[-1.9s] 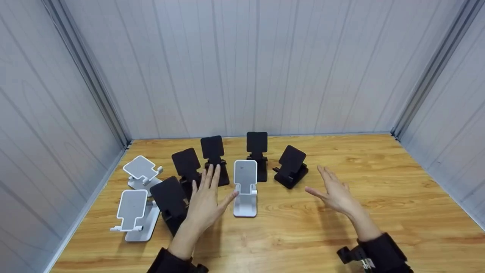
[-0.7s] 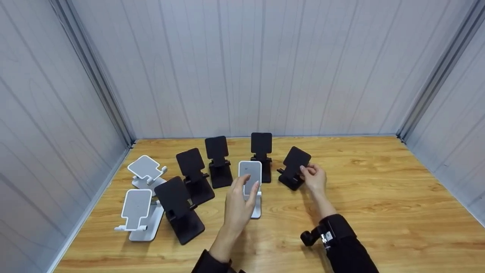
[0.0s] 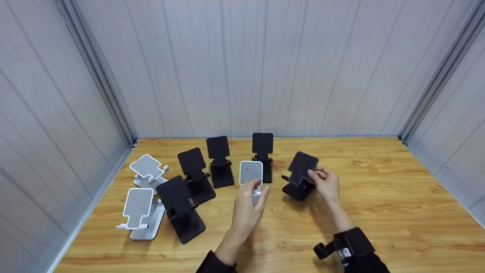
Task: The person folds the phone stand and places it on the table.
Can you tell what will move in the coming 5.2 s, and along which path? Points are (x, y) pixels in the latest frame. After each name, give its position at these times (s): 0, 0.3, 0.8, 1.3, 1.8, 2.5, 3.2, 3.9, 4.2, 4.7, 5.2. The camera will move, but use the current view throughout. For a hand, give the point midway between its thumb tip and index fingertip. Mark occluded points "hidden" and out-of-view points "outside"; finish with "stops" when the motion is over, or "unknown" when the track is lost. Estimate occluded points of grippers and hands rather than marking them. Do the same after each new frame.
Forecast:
black folding phone stand: (300, 176) (299, 178) (293, 186) (289, 189) (291, 190) (290, 189) (288, 188) (290, 191) stops
left hand: (263, 183) (267, 186) (275, 197) (279, 202) (281, 203) (277, 199) (275, 198) (280, 202) stops
right hand: (307, 169) (307, 170) (304, 178) (300, 181) (297, 186) (294, 187) (292, 183) (296, 181) (298, 180) (300, 179) (308, 174)

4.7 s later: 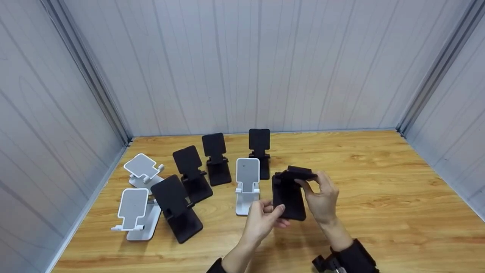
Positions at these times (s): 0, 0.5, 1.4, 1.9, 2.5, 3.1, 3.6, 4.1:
black folding phone stand: (290, 191) (290, 190) (286, 194) (279, 190) (277, 186) (279, 185) (285, 187) (287, 187)
left hand: (282, 203) (281, 202) (277, 200) (270, 195) (268, 192) (271, 192) (276, 194) (276, 193)
right hand: (297, 175) (305, 171) (299, 181) (288, 192) (283, 196) (293, 184) (296, 174) (293, 177)

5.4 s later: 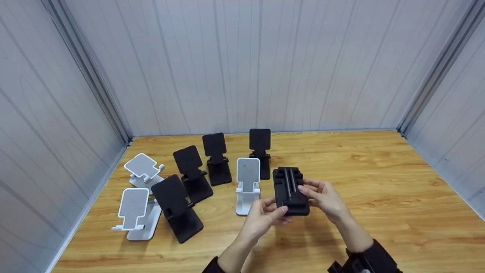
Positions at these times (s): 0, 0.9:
black folding phone stand: (290, 191) (303, 174)
left hand: (284, 201) (241, 171)
right hand: (297, 182) (310, 165)

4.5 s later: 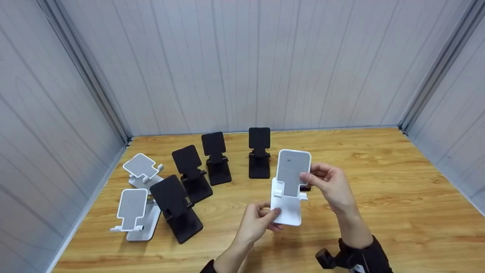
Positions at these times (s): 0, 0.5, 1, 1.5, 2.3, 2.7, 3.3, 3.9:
white folding phone stand: (289, 187) (289, 188) (289, 191) (287, 190) (274, 192) (267, 188) (269, 184) (269, 184)
left hand: (278, 206) (278, 207) (279, 208) (276, 207) (265, 199) (257, 193) (258, 190) (258, 188)
right hand: (299, 174) (297, 177) (297, 174) (299, 162) (286, 178) (275, 188) (283, 171) (276, 181)

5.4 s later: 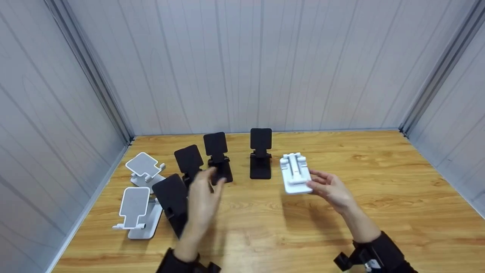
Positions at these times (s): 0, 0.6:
white folding phone stand: (296, 174) (329, 169)
left hand: (219, 173) (165, 177)
right hand: (305, 176) (337, 168)

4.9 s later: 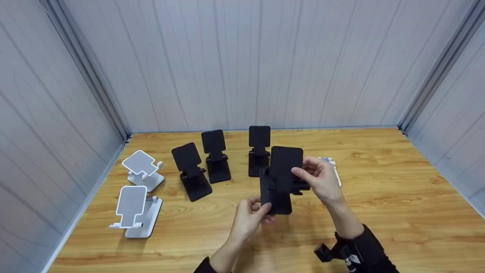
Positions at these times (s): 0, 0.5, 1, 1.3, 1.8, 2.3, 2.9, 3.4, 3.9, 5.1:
black folding phone stand: (281, 180) (280, 181) (280, 183) (281, 183) (279, 183) (277, 183) (270, 187) (268, 188) (267, 187) (280, 188)
right hand: (292, 169) (288, 167) (287, 164) (288, 163) (291, 152) (290, 155) (283, 169) (278, 186) (276, 195) (286, 183)

